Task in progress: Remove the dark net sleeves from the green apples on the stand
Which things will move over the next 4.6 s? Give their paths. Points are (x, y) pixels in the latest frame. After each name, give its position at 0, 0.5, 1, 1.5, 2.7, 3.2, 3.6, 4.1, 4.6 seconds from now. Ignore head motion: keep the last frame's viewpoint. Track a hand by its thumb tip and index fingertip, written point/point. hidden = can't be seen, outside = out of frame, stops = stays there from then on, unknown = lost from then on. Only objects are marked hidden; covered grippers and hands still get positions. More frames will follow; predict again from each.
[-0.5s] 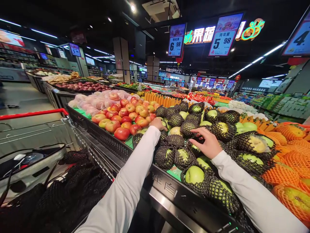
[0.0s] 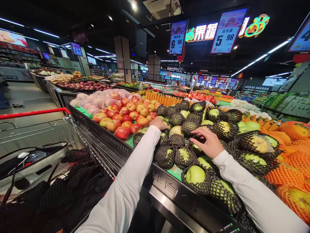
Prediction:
dark foam net sleeve: hidden hidden hidden hidden hidden (80, 170) (149, 158) (172, 150) (173, 146)
left hand: (170, 129)/(160, 121) (171, 132)/(164, 124) (158, 147)/(160, 134) (158, 148)/(161, 135) unknown
right hand: (191, 139)/(190, 134) (190, 139)/(190, 135) (190, 139)/(189, 136) (190, 139)/(189, 136) (189, 140)/(189, 138) (189, 140)/(188, 138) (180, 150)/(179, 139) (181, 151)/(188, 147) (191, 141)/(185, 142)

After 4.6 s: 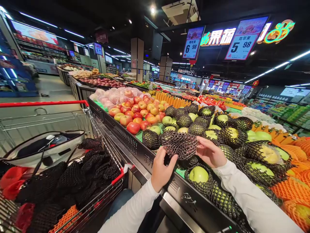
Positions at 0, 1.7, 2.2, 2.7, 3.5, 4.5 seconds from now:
dark foam net sleeve: (180, 145) (189, 143) (202, 135) (213, 134) (210, 138) (206, 136)
green apple: (155, 130) (155, 130) (157, 129) (172, 117) (207, 132) (206, 135)
left hand: (175, 155)/(174, 151) (163, 144)/(167, 139) (159, 137)/(159, 128) (176, 121)/(170, 110) (209, 131)/(207, 126) (204, 130)/(205, 125)
right hand: (198, 142)/(193, 143) (189, 146)/(186, 141) (196, 141)/(191, 137) (203, 138)/(199, 132) (202, 138)/(201, 130) (204, 137)/(208, 130)

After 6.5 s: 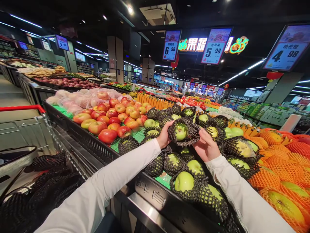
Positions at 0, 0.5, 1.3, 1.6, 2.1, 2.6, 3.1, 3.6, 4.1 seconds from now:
dark foam net sleeve: (184, 132) (181, 133) (177, 129) (180, 128) (188, 135) (190, 133) (188, 133) (179, 127) (141, 130)
green apple: (181, 132) (180, 132) (178, 127) (181, 127) (187, 135) (189, 134) (188, 133) (178, 128) (140, 130)
right hand: (199, 131)/(197, 128) (194, 133)/(198, 124) (185, 140)/(185, 135) (182, 140)/(186, 135) (181, 143)/(197, 121) (190, 136)/(197, 132) (197, 132)/(198, 131) (193, 133)/(202, 123) (194, 131)/(204, 121)

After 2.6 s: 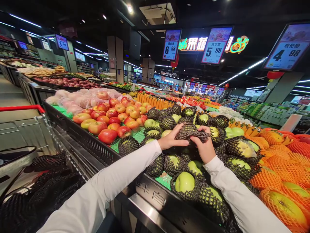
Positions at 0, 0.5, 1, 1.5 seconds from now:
dark foam net sleeve: (191, 133) (189, 133) (180, 127) (141, 130)
green apple: (190, 134) (188, 133) (179, 128) (140, 130)
left hand: (188, 142)/(189, 127) (191, 147)/(188, 117) (184, 138)/(184, 120) (139, 136)/(146, 124)
right hand: (191, 136)/(198, 132) (198, 133)/(199, 131) (194, 133)/(203, 123) (195, 131)/(205, 121)

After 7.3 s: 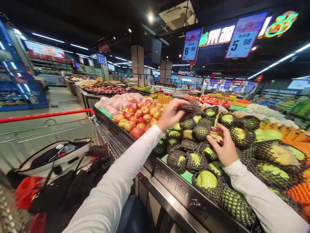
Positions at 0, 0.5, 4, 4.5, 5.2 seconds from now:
dark foam net sleeve: (191, 108) (209, 130) hidden (223, 138) (218, 136)
green apple: (170, 123) (170, 123) (208, 131) (213, 132) (212, 134)
left hand: (180, 111)/(183, 105) (201, 122)/(202, 121) (215, 132)/(211, 129) (217, 139)/(215, 129) (206, 129)/(212, 123)
right hand: (207, 136)/(213, 125) (220, 132)/(222, 135) unknown

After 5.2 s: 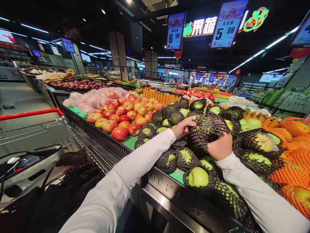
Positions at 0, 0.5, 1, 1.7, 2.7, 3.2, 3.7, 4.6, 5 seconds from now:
dark foam net sleeve: (208, 130) (215, 130) (214, 131) (205, 132) (204, 127) (202, 129) (199, 126) (200, 128) (194, 133)
green apple: (202, 129) (207, 128) (207, 130) (199, 131) (200, 128) (200, 131) (197, 123) (200, 128) (195, 134)
left hand: (195, 124)/(201, 117) (203, 123)/(206, 117) (199, 118)/(209, 127) (200, 116)/(204, 123) (198, 115)/(197, 121) (199, 120)/(202, 126) (189, 112)/(193, 116) (203, 124)/(199, 118) (199, 117)/(192, 118)

